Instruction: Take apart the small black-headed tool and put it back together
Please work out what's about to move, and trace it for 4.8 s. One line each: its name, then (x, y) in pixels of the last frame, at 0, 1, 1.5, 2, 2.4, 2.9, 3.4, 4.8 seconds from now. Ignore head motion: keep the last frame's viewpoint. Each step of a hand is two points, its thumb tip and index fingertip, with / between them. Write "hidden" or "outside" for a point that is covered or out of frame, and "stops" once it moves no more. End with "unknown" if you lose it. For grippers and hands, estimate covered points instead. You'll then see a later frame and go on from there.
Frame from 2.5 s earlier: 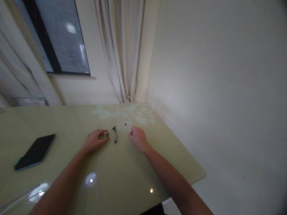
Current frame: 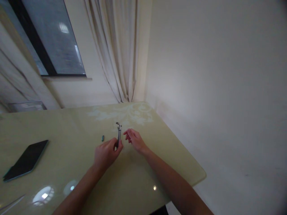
black and silver razor handle: (119, 136) (129, 143) (130, 144) (129, 144) (132, 140) (152, 125) (150, 126) (137, 131)
green and black razor cartridge: (118, 124) (120, 140) (121, 142) (120, 143) (118, 139) (141, 132) (141, 129) (141, 128)
green and black razor cartridge: (103, 139) (103, 139) (103, 139) (103, 139) (103, 139) (103, 139) (103, 139) (118, 136)
left hand: (119, 141)/(116, 147) (123, 144)/(124, 134) (123, 146)/(124, 136) (123, 147)/(124, 138) (120, 143)/(120, 134) (143, 135)/(141, 130) (143, 133)/(140, 126) (118, 140)/(118, 135)
right hand: (128, 128)/(124, 135) (126, 138)/(128, 149) (125, 141)/(131, 149) (125, 140)/(132, 148) (129, 133)/(134, 145) (152, 118)/(151, 127) (151, 117)/(150, 128) (131, 131)/(132, 136)

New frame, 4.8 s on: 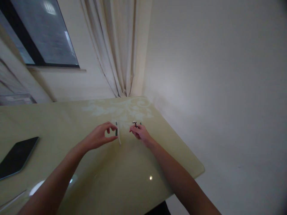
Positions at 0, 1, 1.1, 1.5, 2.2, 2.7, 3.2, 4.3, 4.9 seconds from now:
black and silver razor handle: (136, 127) (136, 130) (136, 130) (135, 133) (133, 138) (134, 135) (135, 131) (134, 133) (134, 134)
green and black razor cartridge: (116, 133) (129, 136) (129, 136) (126, 132) (126, 137) (125, 133) (124, 129) (123, 131) (123, 133)
left hand: (117, 136)/(116, 131) (129, 141)/(130, 132) (129, 140)/(130, 128) (127, 130)/(123, 139) (131, 135)/(129, 137) (128, 133)/(128, 130) (125, 134)/(127, 125) (125, 136)/(125, 127) (125, 138)/(125, 128)
right hand: (130, 126)/(131, 131) (129, 136)/(127, 137) (129, 136)/(128, 137) (128, 137)/(128, 137) (128, 139)/(125, 132) (128, 137)/(126, 130) (129, 132)/(127, 132) (128, 135)/(125, 133) (127, 136)/(125, 136)

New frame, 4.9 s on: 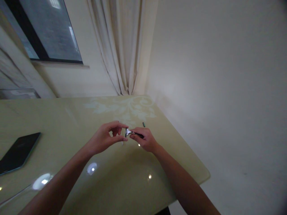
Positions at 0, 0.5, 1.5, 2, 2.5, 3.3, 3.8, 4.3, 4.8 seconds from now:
black and silver razor handle: (137, 134) (137, 134) (151, 119) (152, 123) (149, 123) (150, 124) stops
green and black razor cartridge: (144, 125) (144, 125) (144, 125) (144, 125) (144, 125) (143, 124) (142, 124) (132, 127) (131, 129)
green and black razor cartridge: (126, 133) (127, 131) (144, 114) (148, 118) stops
white toothbrush with dark bristles: (122, 134) (122, 134) (122, 134) (122, 133) (127, 132) (148, 136) (159, 123) (151, 124) (141, 127)
left hand: (127, 138)/(128, 128) (128, 137)/(129, 125) (124, 133)/(122, 135) (121, 140)/(125, 143) (125, 141)/(131, 142) (139, 138)/(145, 136) (141, 128)/(139, 122) (132, 129)/(128, 123) (130, 133)/(128, 127)
right hand: (129, 136)/(128, 136) (130, 135)/(128, 134) (146, 117)/(144, 122) (149, 122)/(149, 123) (146, 122)/(148, 123) (140, 119)/(140, 127) (155, 112)/(153, 121) unknown

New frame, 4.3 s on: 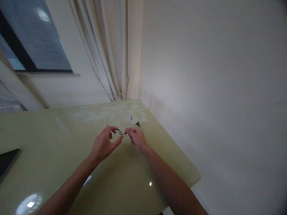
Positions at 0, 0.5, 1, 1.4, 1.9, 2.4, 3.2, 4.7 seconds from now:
green and black razor cartridge: (120, 133) (120, 135) (121, 138) (121, 136) (123, 141) (122, 138) (115, 130) (114, 131)
white toothbrush with dark bristles: (138, 129) (127, 133) (127, 133) (128, 132) (126, 132) (126, 132) (124, 133) (121, 137)
left hand: (122, 135)/(118, 129) (120, 139)/(117, 133) (122, 139)/(120, 138) (120, 137)/(118, 138) (124, 145)/(125, 135) (123, 143)/(122, 134) (116, 135)/(115, 126) (115, 135)/(115, 127)

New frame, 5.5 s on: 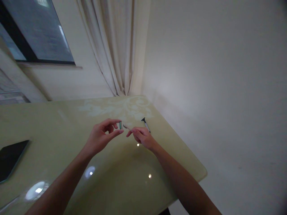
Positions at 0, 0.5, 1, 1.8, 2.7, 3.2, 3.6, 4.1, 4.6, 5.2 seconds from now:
green and black razor cartridge: (121, 125) (121, 126) (121, 127) (124, 129) (124, 128) (124, 128) (123, 127) (123, 128) (123, 128) (126, 129)
left hand: (122, 130)/(121, 122) (123, 131)/(122, 123) (124, 131)/(122, 123) (125, 134)/(125, 124) (125, 134)/(124, 124) (126, 133)/(125, 123) (124, 132)/(124, 123) (125, 132)/(124, 124) (125, 132)/(124, 124) (128, 134)/(127, 125)
right hand: (132, 129)/(126, 137) (133, 130)/(127, 138) (133, 129)/(127, 137) (133, 128)/(128, 137) (134, 128)/(129, 137) (134, 129)/(130, 138) (134, 131)/(129, 140) (135, 131)/(130, 139) (134, 130)/(131, 139) (135, 128)/(141, 138)

